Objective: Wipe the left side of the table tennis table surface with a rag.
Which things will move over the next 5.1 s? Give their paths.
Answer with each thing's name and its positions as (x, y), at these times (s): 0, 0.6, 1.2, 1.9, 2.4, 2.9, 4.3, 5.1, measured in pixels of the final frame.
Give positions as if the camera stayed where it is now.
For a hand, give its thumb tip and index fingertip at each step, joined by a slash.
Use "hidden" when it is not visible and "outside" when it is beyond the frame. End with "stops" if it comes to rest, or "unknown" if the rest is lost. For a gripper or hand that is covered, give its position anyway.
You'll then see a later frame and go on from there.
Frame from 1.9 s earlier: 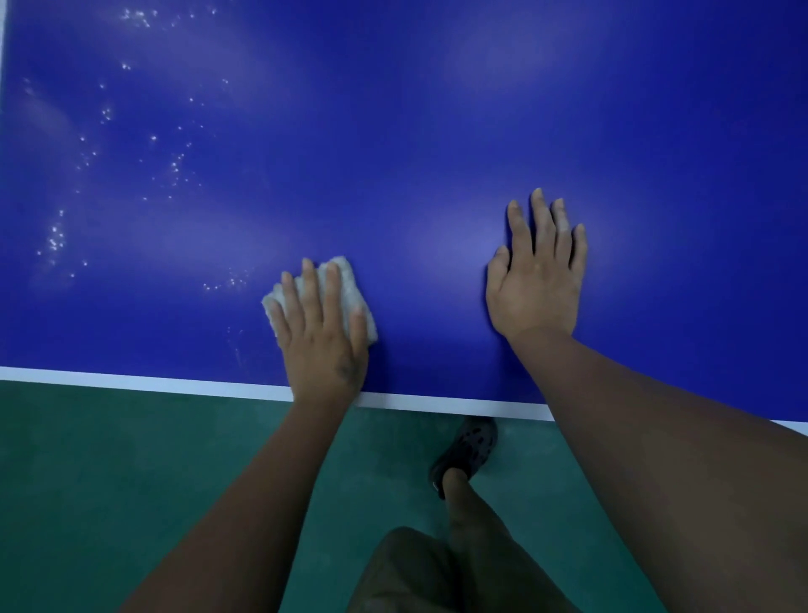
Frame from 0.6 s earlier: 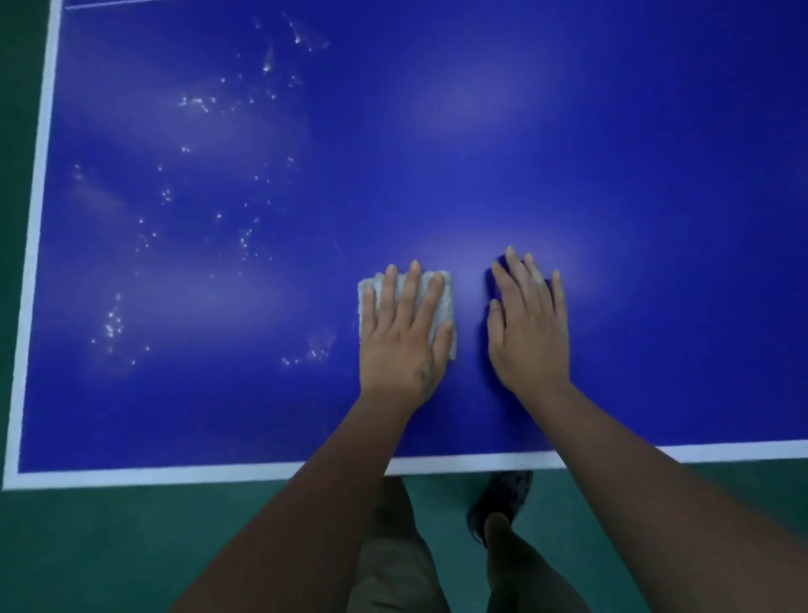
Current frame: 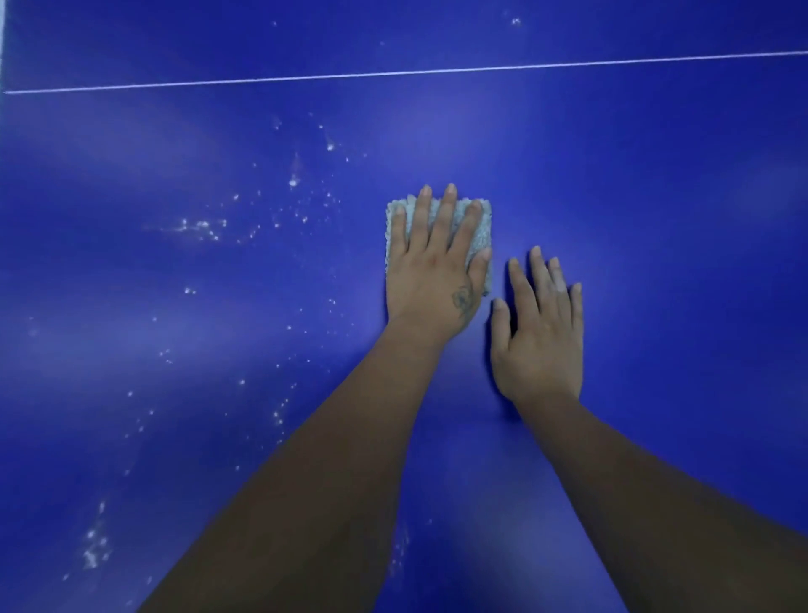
light blue-gray rag: (438, 245) (353, 100) (392, 343) (257, 199) (304, 317) (408, 451) (290, 478) (384, 396)
left hand: (478, 246)/(465, 199) (385, 101)/(369, 62) (435, 350)/(417, 298) (293, 194)/(267, 153) (340, 313)/(307, 272) (449, 452)/(429, 399) (333, 471)/(298, 421) (436, 395)/(399, 347)
right hand: (506, 295)/(522, 256) (507, 296)/(524, 257) (506, 297)/(525, 258) (505, 297)/(524, 257) (506, 297)/(526, 258) (505, 304)/(525, 262) (498, 390)/(512, 341) (561, 483)/(577, 432)

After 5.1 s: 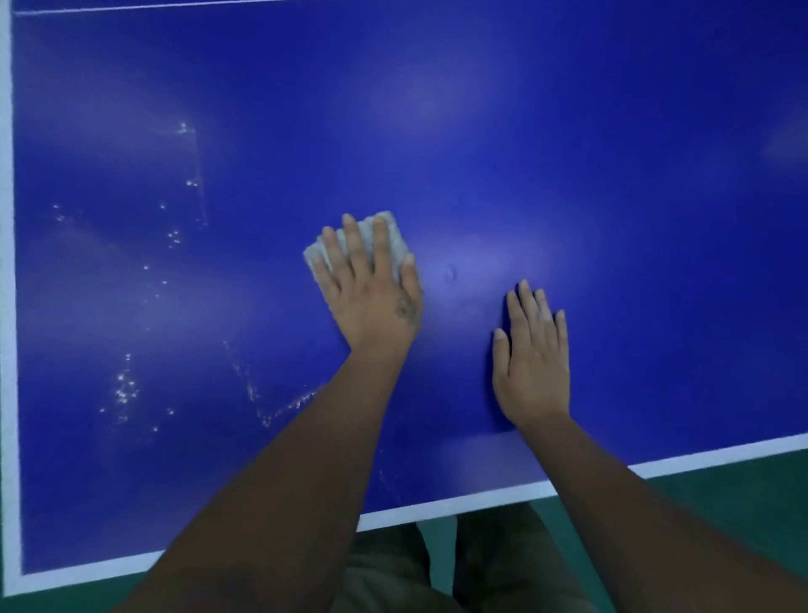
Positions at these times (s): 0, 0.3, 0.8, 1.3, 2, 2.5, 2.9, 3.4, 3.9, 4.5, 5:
light blue-gray rag: (360, 263) (407, 392) (408, 317) (396, 471) (333, 349) (328, 451) (356, 378) (313, 503) (387, 481) (308, 351) (259, 129)
left hand: (403, 260)/(372, 222) (448, 399)/(430, 350) (445, 320)/(425, 275) (432, 468)/(411, 420) (364, 341)/(337, 305) (358, 438)/(327, 400) (391, 369)/(367, 328) (351, 504)/(326, 457) (421, 475)/(400, 429) (343, 346)/(329, 303) (288, 120)/(283, 82)
right hand: (506, 328)/(521, 292) (495, 347)/(518, 309) (495, 351)/(519, 311) (497, 351)/(521, 308) (495, 349)/(520, 309) (495, 349)/(521, 309) (496, 350)/(521, 309) (491, 350)/(520, 309) (492, 350)/(521, 309) (396, 323)/(403, 288) (314, 167)/(329, 136)

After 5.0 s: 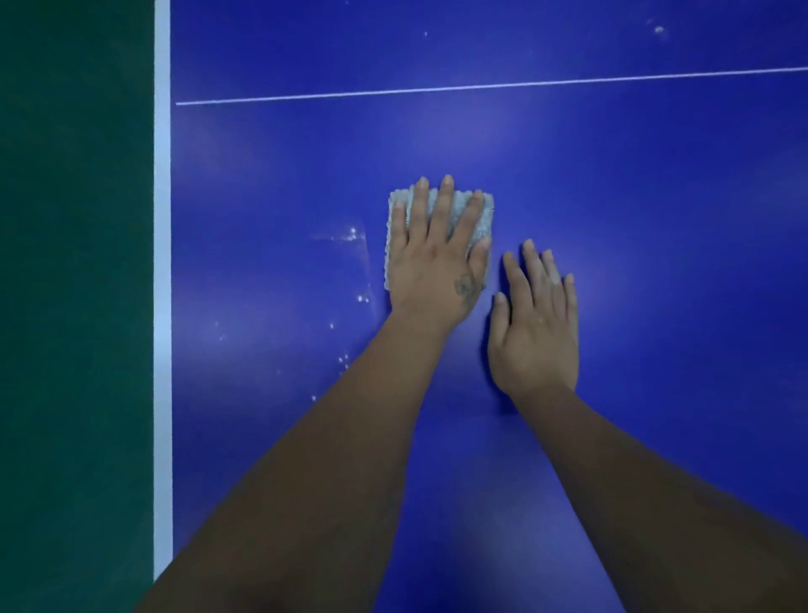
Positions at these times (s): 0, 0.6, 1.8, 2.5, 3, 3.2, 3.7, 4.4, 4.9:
light blue-gray rag: (439, 240) (343, 192) (299, 132) (290, 276) (394, 421) (385, 346) (354, 333) (218, 441) (313, 484)
left hand: (480, 237)/(470, 190) (384, 187)/(365, 147) (337, 124)/(318, 85) (327, 266)/(299, 229) (436, 423)/(417, 371) (427, 349)/(413, 298) (399, 339)/(383, 288) (258, 427)/(222, 389) (358, 479)/(325, 432)
right hand: (508, 291)/(519, 251) (508, 294)/(519, 254) (507, 295)/(518, 255) (508, 295)/(519, 256) (504, 299)/(520, 258) (499, 358)/(522, 314) (489, 406)/(509, 356) stops

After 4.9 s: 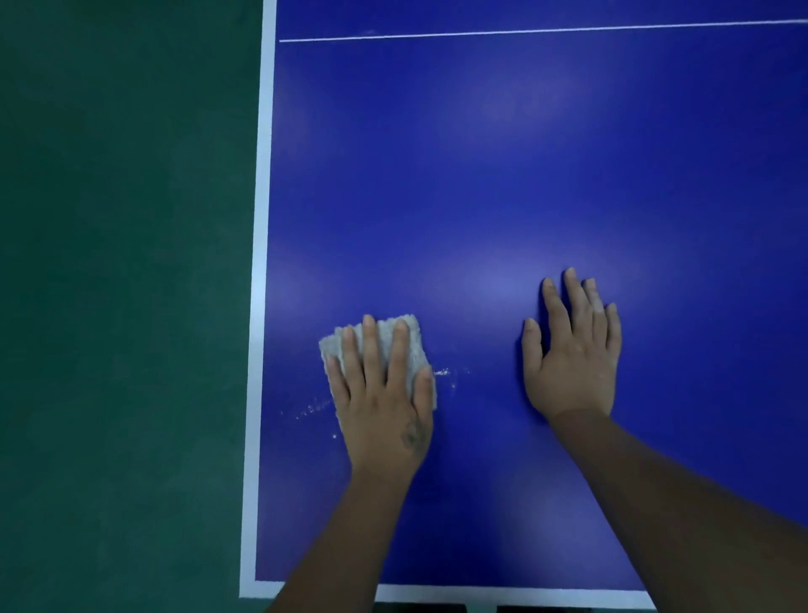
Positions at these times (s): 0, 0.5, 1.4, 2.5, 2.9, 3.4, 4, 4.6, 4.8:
light blue-gray rag: (377, 368) (439, 360) (435, 348) (395, 450) (451, 437) (446, 571) (429, 489) (455, 539) (292, 539)
left hand: (416, 368)/(390, 327) (480, 365)/(463, 318) (475, 357)/(460, 308) (427, 447)/(401, 405) (489, 437)/(462, 394) (481, 586)/(469, 531) (460, 488)/(440, 440) (486, 548)/(480, 496) (322, 534)/(296, 489)
right hand: (535, 319)/(558, 279) (555, 405)/(572, 364) (549, 452)/(568, 406) (552, 457)/(571, 409) (571, 479)/(583, 427) (558, 469)/(582, 423) (557, 470)/(583, 425) (515, 517)/(522, 467) (479, 527)/(501, 473)

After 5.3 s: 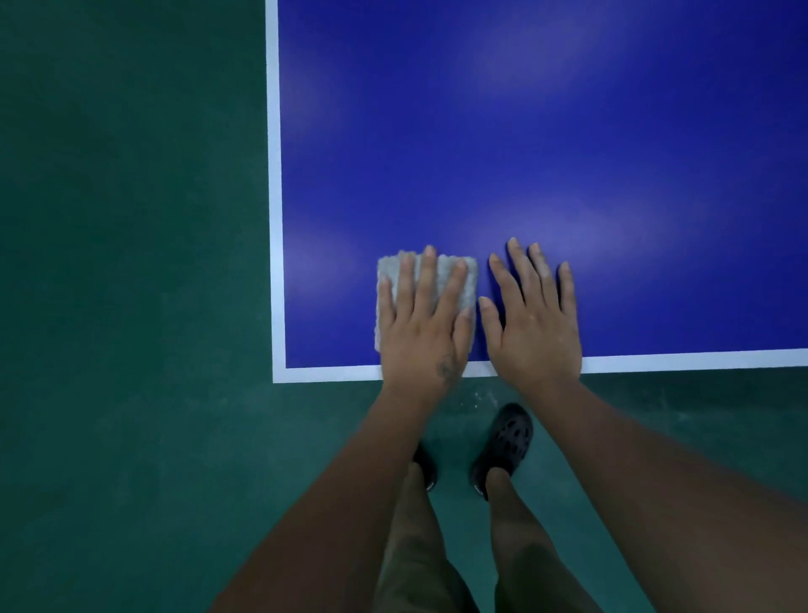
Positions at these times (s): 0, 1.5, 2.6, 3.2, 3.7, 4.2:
light blue-gray rag: (425, 302) (410, 309) (285, 185) (355, 25) (300, 66) (301, 296)
left hand: (463, 306)/(453, 261) (437, 306)/(415, 267) (299, 182)/(278, 150) (385, 26)/outside (327, 62)/(319, 29) (335, 300)/(322, 258)
right hand: (488, 293)/(505, 251) (637, 320)/(642, 288) (405, 118)/(418, 84) (412, 116)/(428, 81) (408, 115)/(424, 85) (411, 156)/(425, 131)

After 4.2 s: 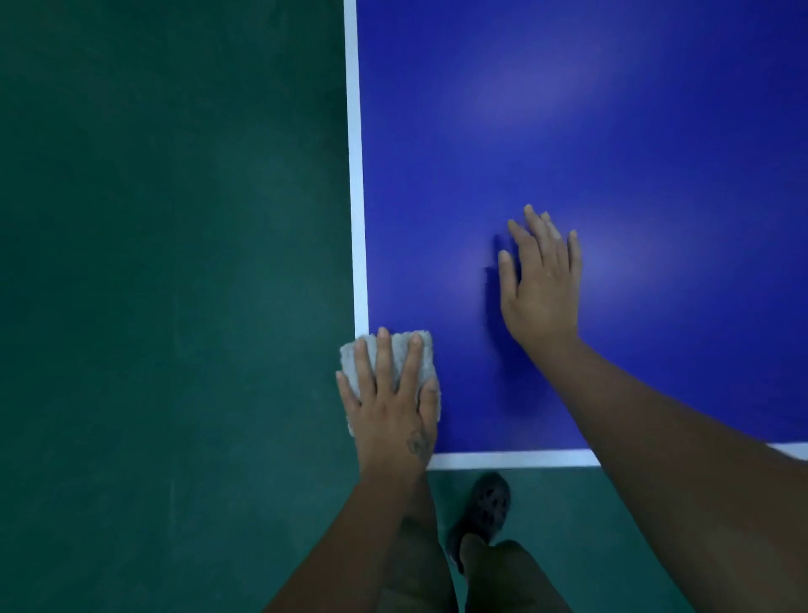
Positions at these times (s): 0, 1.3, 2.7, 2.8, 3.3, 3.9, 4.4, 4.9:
light blue-gray rag: (390, 379) outside (117, 243) (94, 201) (35, 10) outside outside outside
left hand: (424, 384)/(410, 341) outside/(383, 607) (11, 280)/(22, 247) outside/(5, 214) outside outside outside outside
right hand: (511, 251)/(519, 225) outside (129, 257)/(126, 232) (107, 218)/(101, 189) (42, 23)/outside outside outside outside

